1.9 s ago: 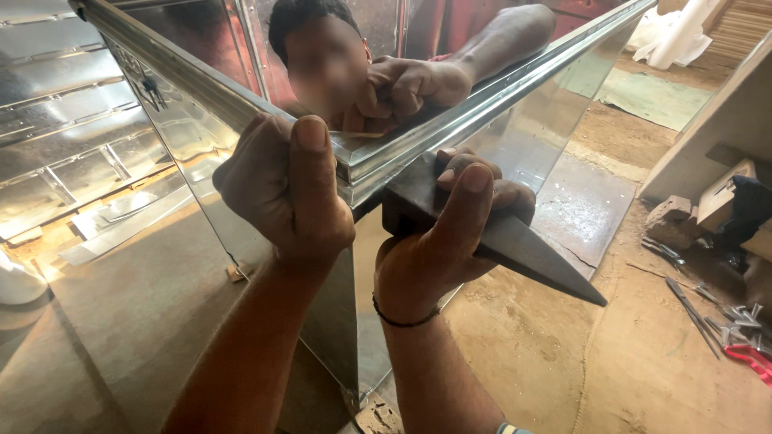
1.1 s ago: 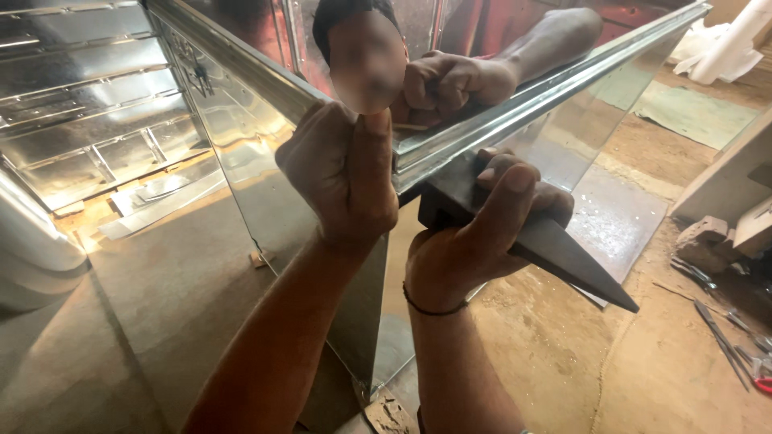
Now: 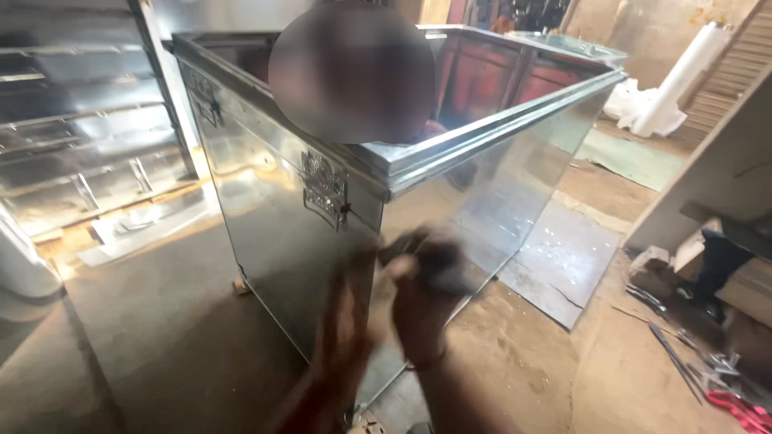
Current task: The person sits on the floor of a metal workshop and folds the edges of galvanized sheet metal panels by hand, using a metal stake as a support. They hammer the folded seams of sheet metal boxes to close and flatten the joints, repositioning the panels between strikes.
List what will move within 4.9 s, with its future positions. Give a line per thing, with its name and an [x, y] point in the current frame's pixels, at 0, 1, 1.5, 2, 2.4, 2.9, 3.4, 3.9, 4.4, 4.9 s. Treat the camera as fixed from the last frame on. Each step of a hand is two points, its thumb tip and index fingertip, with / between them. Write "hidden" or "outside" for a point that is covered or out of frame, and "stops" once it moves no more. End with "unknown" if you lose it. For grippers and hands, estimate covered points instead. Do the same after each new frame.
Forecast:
dark tapered metal stake: [428, 259] [276, 197] [309, 199] [294, 201] [283, 202] [273, 203] stops
left hand: [377, 292]/[365, 244] [307, 160]/[322, 165] [325, 160]/[340, 164] [315, 153]/[332, 155] [294, 161]/[321, 167] [270, 166]/[301, 169] [261, 171]/[291, 171] [257, 169]/[285, 167] [241, 178]/[276, 170] [236, 183]/[271, 171]
right hand: [386, 261]/[418, 251] [396, 193]/[406, 180] [399, 189]/[418, 189] [402, 189]/[418, 194] [391, 190]/[409, 189] [383, 200]/[403, 194] [384, 200]/[402, 193] stops

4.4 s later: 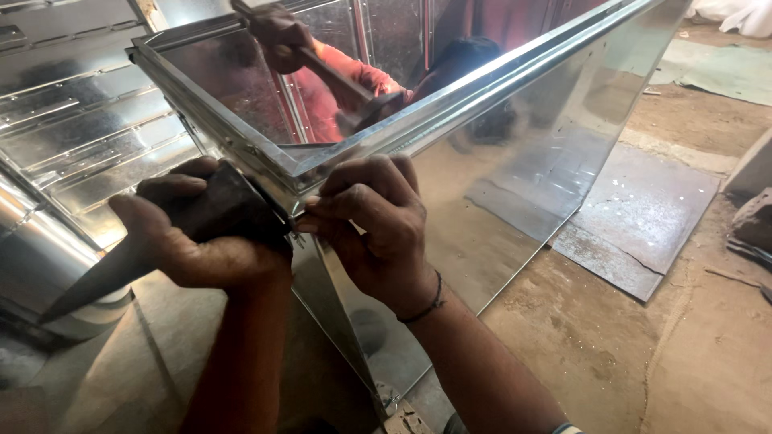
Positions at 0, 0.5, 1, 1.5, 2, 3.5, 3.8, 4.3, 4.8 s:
dark tapered metal stake: [166, 239] [173, 233] [169, 232] [170, 232] [166, 232] outside outside outside outside
left hand: [111, 218]/[164, 197] [110, 223]/[165, 197] [108, 223]/[122, 182] [107, 223]/[154, 192] [110, 223]/[142, 185] outside outside outside [365, 408]/[387, 416]
right hand: [301, 217]/[317, 210] [300, 220]/[317, 213] [299, 222]/[316, 213] [301, 221]/[317, 212] [301, 223]/[319, 208] outside outside outside outside

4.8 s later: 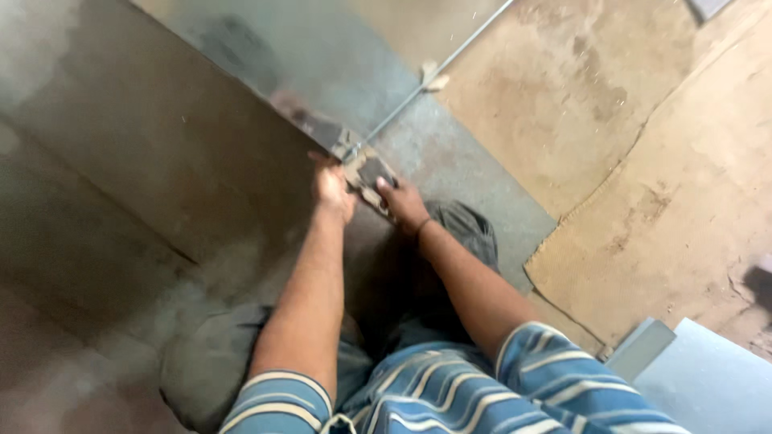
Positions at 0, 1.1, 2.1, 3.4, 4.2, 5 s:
dark tapered metal stake: [380, 183] [366, 169] stops
left hand: [306, 151]/[335, 155] [326, 168]/[341, 163] [340, 173]/[337, 174] [340, 173]/[335, 175] [338, 173]/[334, 175] [301, 162]/[339, 163]
right hand: [376, 177]/[377, 189] [362, 169]/[375, 168] stops

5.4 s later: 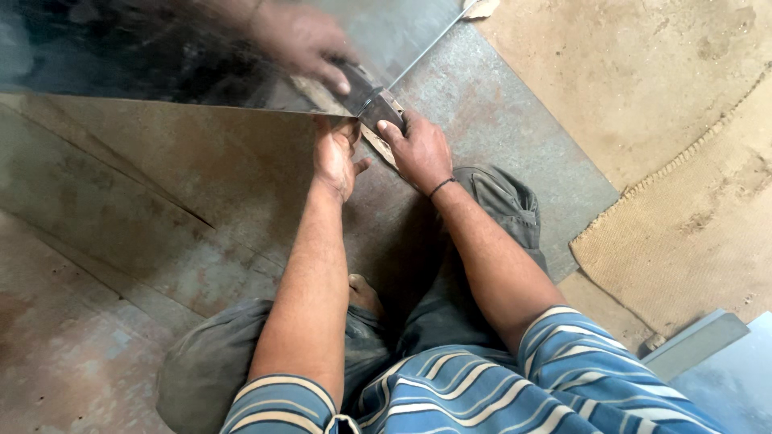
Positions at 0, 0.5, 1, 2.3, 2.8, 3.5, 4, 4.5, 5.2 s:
dark tapered metal stake: [384, 117] [384, 117] [384, 117] [379, 128] [336, 122] [311, 123] stops
left hand: [312, 112]/[358, 112] [313, 112]/[357, 112] [311, 111]/[359, 110] [355, 118]/[371, 139] [323, 105]/[330, 121] [319, 85]/[321, 96] stops
right hand: [382, 123]/[397, 126] [382, 124]/[398, 131] [382, 123]/[398, 129] [376, 134]/[385, 136] [358, 146]/[380, 99] [356, 162]/[368, 100] [346, 159]/[371, 107] [382, 110]/[384, 110] [379, 98]/[373, 104]

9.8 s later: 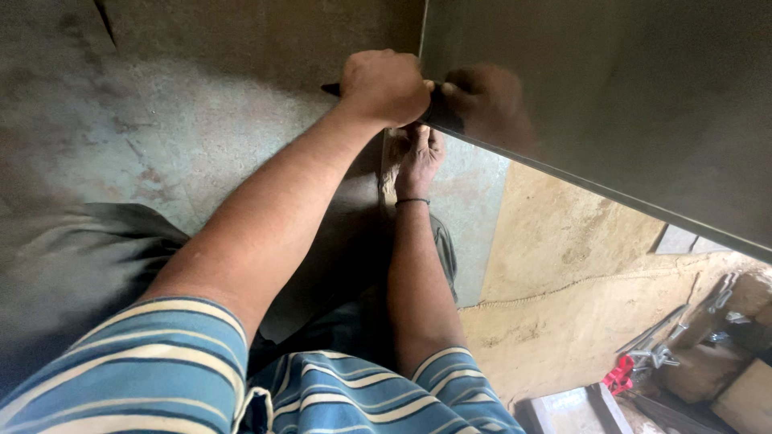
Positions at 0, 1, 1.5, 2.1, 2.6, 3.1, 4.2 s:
dark tapered metal stake: [379, 94] [379, 96] [381, 97] [373, 137] [452, 193] [442, 130] [446, 134]
left hand: [430, 80]/[406, 88] [430, 86]/[404, 102] [432, 86]/[410, 95] [387, 153]/[388, 147] [421, 169]/[429, 168] outside/[447, 47] outside/[458, 26]
right hand: [426, 123]/[412, 121] [426, 125]/[416, 123] [427, 125]/[416, 127] [446, 139]/[406, 145] [465, 179]/[467, 175] [456, 106]/[465, 90] [468, 129]/[461, 112]

